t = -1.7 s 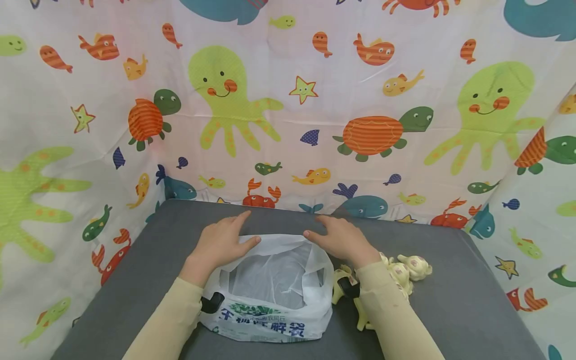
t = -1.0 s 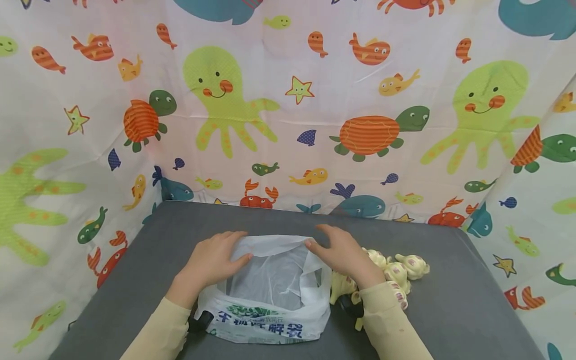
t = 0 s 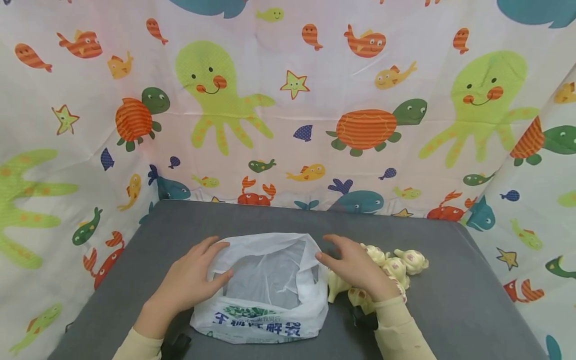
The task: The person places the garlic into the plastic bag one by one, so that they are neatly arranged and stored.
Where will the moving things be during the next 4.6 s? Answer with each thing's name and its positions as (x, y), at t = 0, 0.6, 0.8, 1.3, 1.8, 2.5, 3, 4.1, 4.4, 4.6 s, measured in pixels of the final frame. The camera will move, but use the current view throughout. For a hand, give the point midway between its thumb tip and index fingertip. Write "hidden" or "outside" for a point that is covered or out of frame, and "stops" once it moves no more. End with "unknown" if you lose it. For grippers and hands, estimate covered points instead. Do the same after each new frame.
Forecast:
garlic bulb: (336, 282) (336, 282) (336, 282) (336, 282) (338, 278) (338, 278) (338, 274) (331, 248) (323, 246) (317, 245)
left hand: (235, 257) (231, 276) (233, 282) (230, 298) (226, 302) (224, 299) (229, 299) (227, 296) (227, 291) (227, 290)
right hand: (322, 245) (325, 254) (326, 259) (330, 271) (332, 277) (331, 277) (333, 272) (328, 248) (318, 246) (313, 245)

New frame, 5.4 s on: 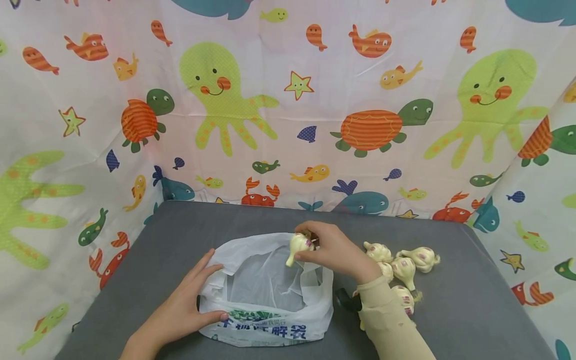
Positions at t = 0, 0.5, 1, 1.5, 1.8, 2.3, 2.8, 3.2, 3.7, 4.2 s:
garlic bulb: (300, 244) (290, 244) (281, 245) (269, 246) (266, 248) (258, 252) (252, 254) (250, 256) stops
right hand: (296, 244) (287, 244) (278, 245) (266, 247) (263, 250) (255, 253) (250, 255) (247, 256) (246, 259) (246, 261)

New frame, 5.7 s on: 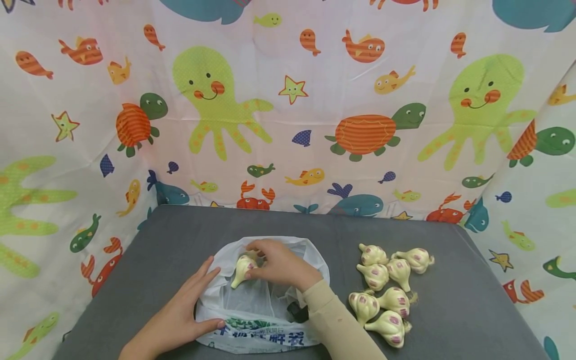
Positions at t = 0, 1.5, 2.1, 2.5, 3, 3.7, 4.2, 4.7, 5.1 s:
right hand: (248, 261) (279, 248) (292, 243) (301, 240) (315, 236) (334, 230) (345, 230) (357, 233) (359, 235)

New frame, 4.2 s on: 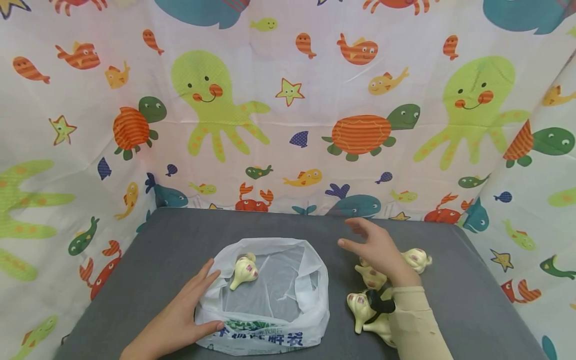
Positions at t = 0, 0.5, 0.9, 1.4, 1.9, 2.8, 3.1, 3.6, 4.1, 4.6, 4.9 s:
right hand: (343, 230) (355, 233) (357, 235) (360, 239) (362, 242) (362, 249) (362, 250) (362, 247) (362, 245) stops

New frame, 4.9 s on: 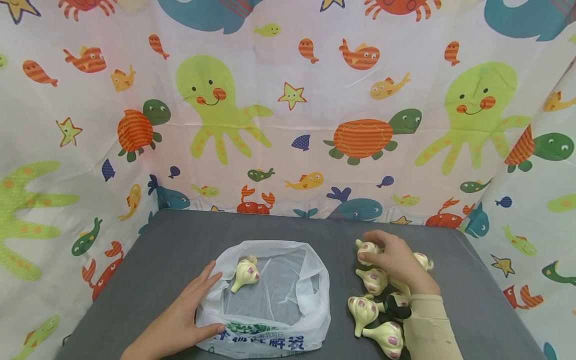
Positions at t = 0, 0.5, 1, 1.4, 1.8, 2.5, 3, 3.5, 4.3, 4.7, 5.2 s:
garlic bulb: (368, 252) (369, 249) (367, 247) (362, 244) (356, 243) (340, 242) (330, 243) (320, 243) (311, 246) (304, 247) (300, 249)
right hand: (362, 244) (362, 242) (361, 239) (355, 236) (350, 236) (335, 236) (324, 238) (315, 238) (306, 242) (299, 244) (294, 245)

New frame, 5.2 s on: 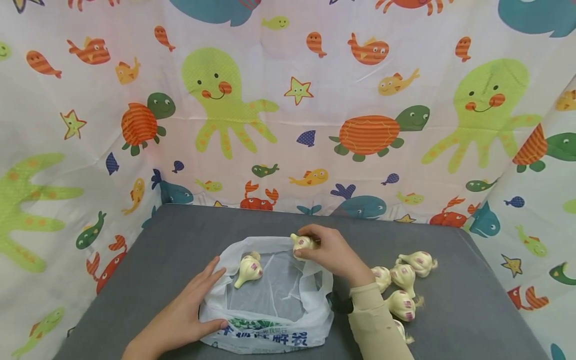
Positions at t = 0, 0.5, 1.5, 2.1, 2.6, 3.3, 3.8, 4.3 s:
garlic bulb: (304, 246) (299, 247) (286, 255) (279, 259) (275, 262) (272, 264) stops
right hand: (298, 242) (294, 244) (280, 253) (274, 258) (269, 261) (266, 262) stops

